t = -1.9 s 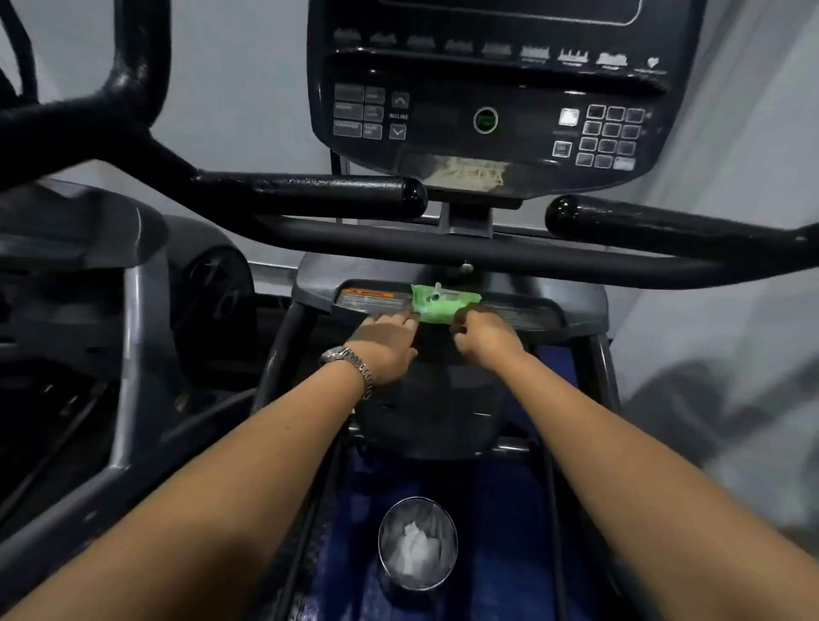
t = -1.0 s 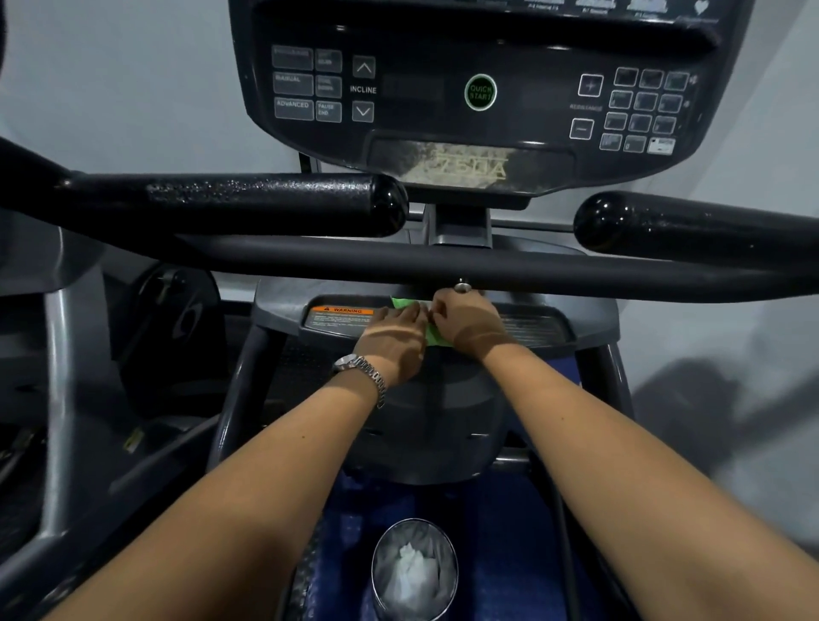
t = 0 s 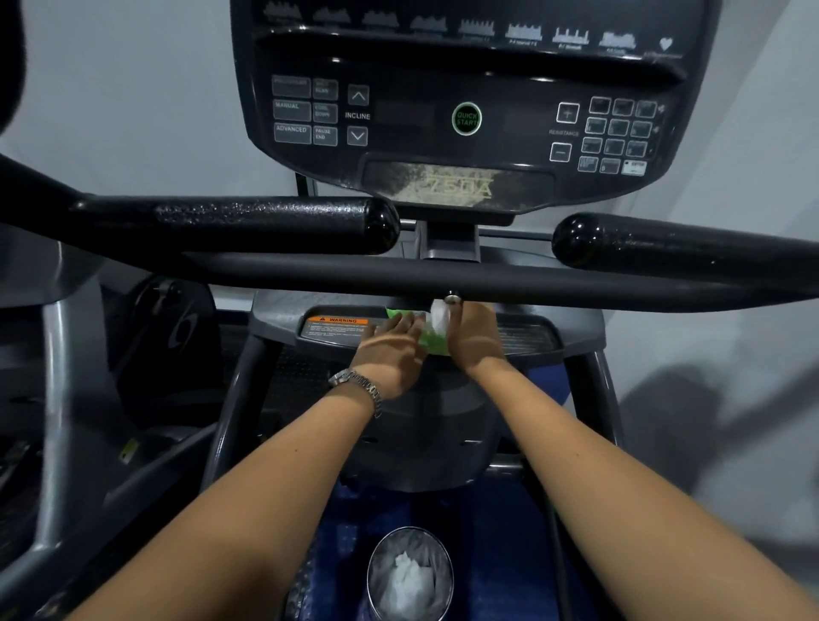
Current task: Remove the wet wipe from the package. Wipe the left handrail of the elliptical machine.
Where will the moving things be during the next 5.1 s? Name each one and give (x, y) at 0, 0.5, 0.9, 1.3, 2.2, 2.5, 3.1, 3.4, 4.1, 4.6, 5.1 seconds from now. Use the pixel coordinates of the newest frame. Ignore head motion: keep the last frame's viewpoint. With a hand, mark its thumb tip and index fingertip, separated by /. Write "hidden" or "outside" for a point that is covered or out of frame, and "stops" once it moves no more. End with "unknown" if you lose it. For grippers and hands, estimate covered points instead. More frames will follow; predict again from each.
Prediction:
white wet wipe: (439, 316) (448, 371) (498, 486) outside hidden hidden hidden hidden hidden hidden hidden
left hand: (423, 344)/(423, 309) (432, 361)/(438, 348) (490, 492)/(476, 450) outside unknown
right hand: (450, 300)/(444, 314) (464, 383)/(466, 376) (513, 482)/(511, 474) outside unknown

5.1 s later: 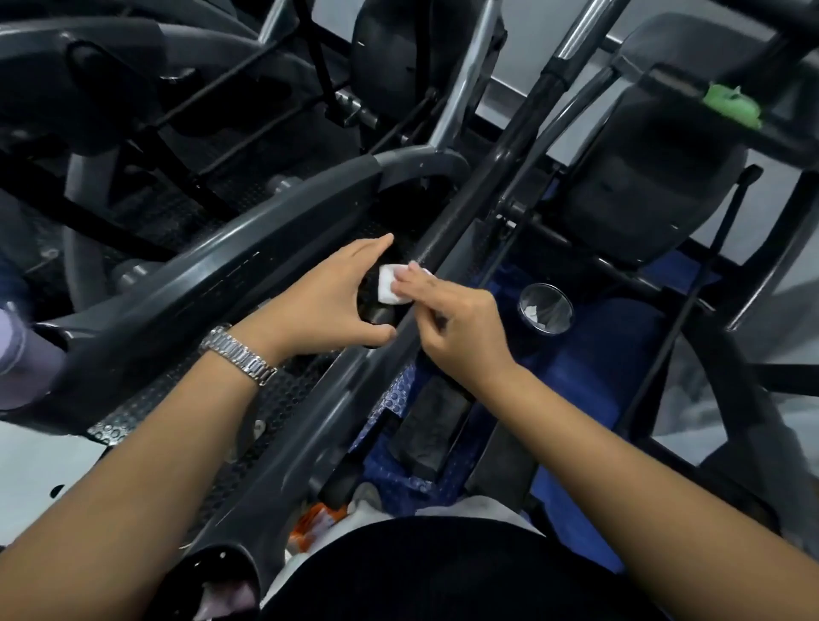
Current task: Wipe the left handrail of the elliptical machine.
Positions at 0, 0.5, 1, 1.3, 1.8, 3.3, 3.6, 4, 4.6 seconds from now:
white wet wipe: (397, 284) (387, 297) (394, 292) (388, 291) (404, 269) (402, 277) (394, 277) (409, 261) (387, 283)
left hand: (395, 328)/(394, 230) (393, 327)/(394, 228) (396, 327)/(391, 222) (396, 327)/(392, 222) (398, 328)/(386, 225) (404, 308)/(387, 217) stops
right hand: (424, 297)/(399, 281) (406, 314)/(380, 296) (425, 306)/(396, 290) (420, 311)/(387, 292) (422, 293)/(397, 270) (416, 294)/(409, 274) (408, 287)/(404, 282) (423, 267)/(416, 260) (405, 288)/(389, 283)

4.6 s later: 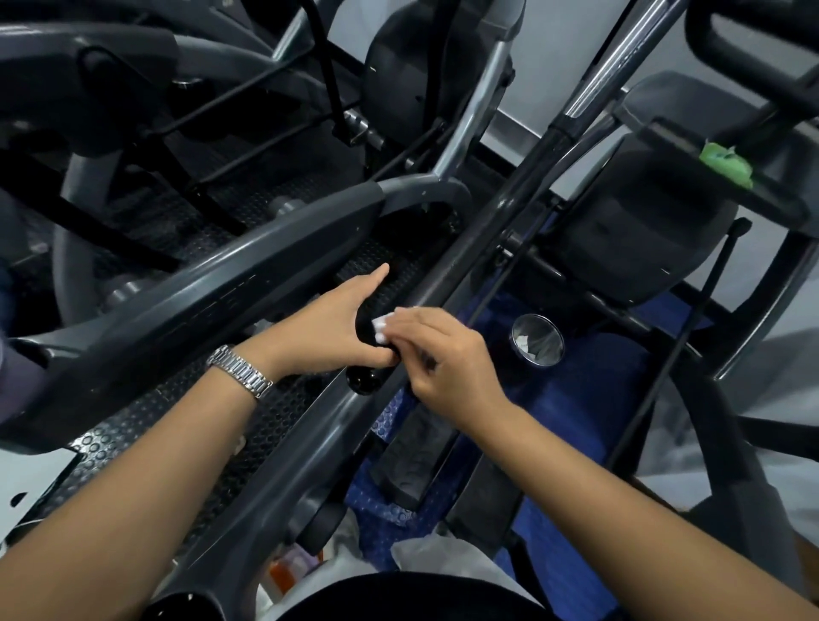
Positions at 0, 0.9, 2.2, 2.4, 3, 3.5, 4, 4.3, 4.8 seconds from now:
white wet wipe: (384, 329) (444, 262) (455, 246) (442, 266) (452, 260) (467, 251) (481, 232) (481, 229) (469, 243)
left hand: (400, 359)/(390, 262) (438, 308)/(438, 260) (437, 309)/(440, 267) (437, 309)/(440, 267) (448, 275)/(459, 256) (452, 279)/(452, 251) stops
right hand: (402, 335)/(386, 329) (459, 268)/(448, 261) (475, 258)/(454, 247) (468, 282)/(444, 268) (464, 281)/(457, 260) (477, 269)/(466, 254) (487, 247)/(476, 238) (491, 240)/(478, 232) (485, 265)/(467, 247)

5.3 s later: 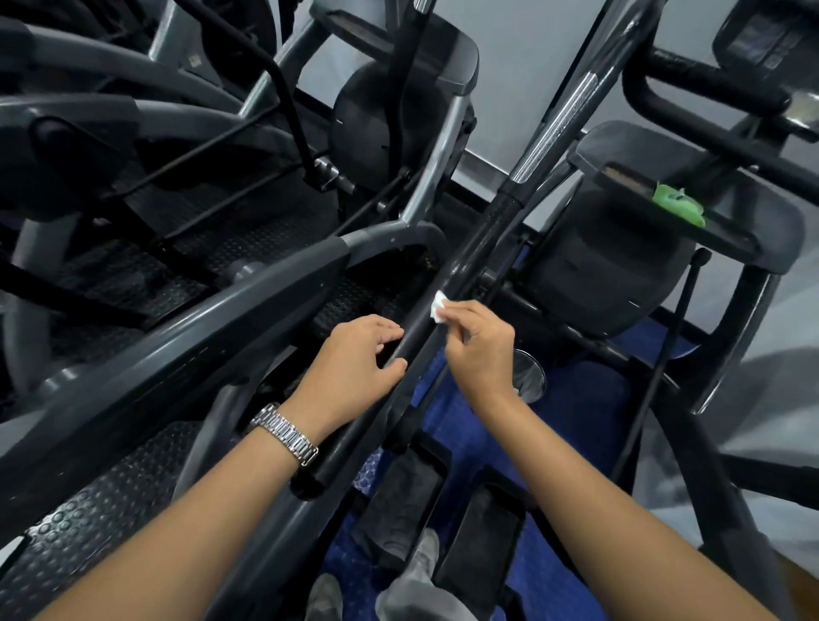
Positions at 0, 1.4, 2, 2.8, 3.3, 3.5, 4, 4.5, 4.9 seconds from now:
white wet wipe: (439, 306) (440, 289) (436, 290) (447, 269) (486, 293) (497, 294) (500, 284) (500, 270) (482, 224)
left hand: (405, 357)/(403, 325) (429, 339)/(402, 297) (430, 337)/(404, 296) (430, 338)/(403, 295) (441, 312)/(415, 282) (481, 278)/(468, 265) (476, 273)/(481, 269) (488, 292)/(493, 281) (450, 306)/(450, 277)
right hand: (458, 323)/(440, 310) (466, 308)/(441, 289) (464, 312)/(437, 284) (465, 293)/(446, 265) (490, 307)/(486, 286) (500, 310)/(497, 291) (488, 309)/(510, 269) (499, 264)/(488, 272) (495, 236)/(488, 220)

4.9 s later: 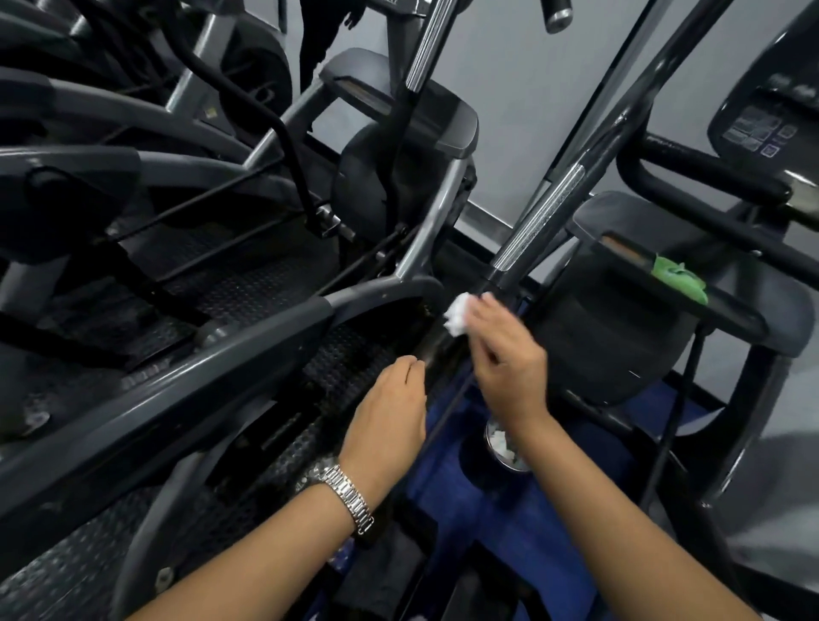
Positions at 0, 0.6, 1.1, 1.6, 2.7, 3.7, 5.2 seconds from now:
white wet wipe: (459, 314) (450, 347) (452, 329) (450, 340) (457, 315) (449, 333) (512, 277)
left hand: (420, 403)/(423, 369) (424, 390)/(425, 356) (422, 390)/(424, 355) (423, 390)/(424, 353) (425, 391)/(425, 352) (423, 391)/(424, 354) (481, 311)/(477, 286)
right hand: (473, 327)/(465, 311) (478, 351)/(450, 339) (470, 338)/(446, 322) (473, 345)/(447, 333) (462, 318)/(449, 316) (473, 344)/(446, 329) (509, 283)/(514, 269)

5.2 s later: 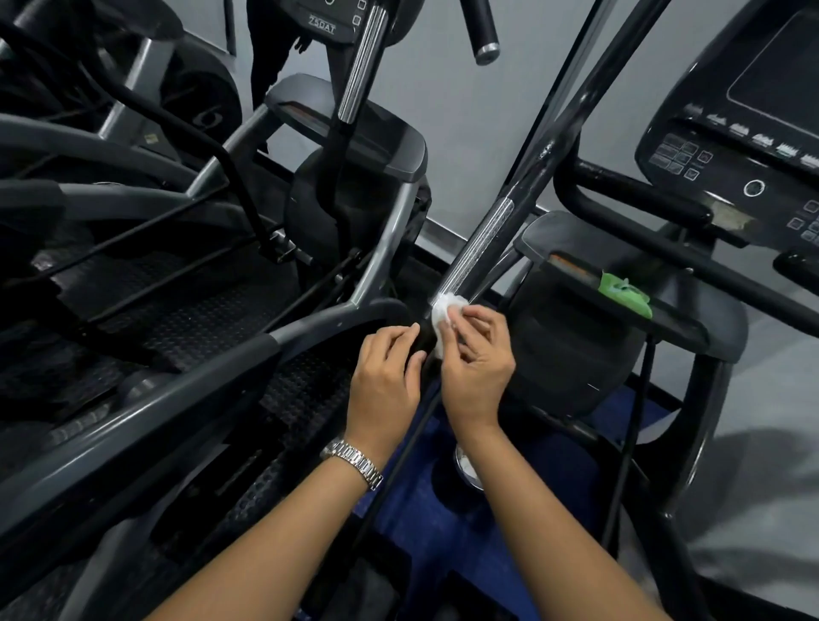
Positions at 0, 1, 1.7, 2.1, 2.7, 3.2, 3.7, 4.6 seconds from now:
white wet wipe: (447, 316) (450, 313) (439, 309) (437, 294) (429, 313) (431, 290) (431, 305) (461, 261)
right hand: (445, 322)/(448, 307) (461, 322)/(459, 308) (461, 313)/(450, 296) (457, 294)/(446, 285) (445, 309)/(434, 307) (446, 282)/(435, 281) (452, 307)/(436, 301) (469, 287)/(470, 259)

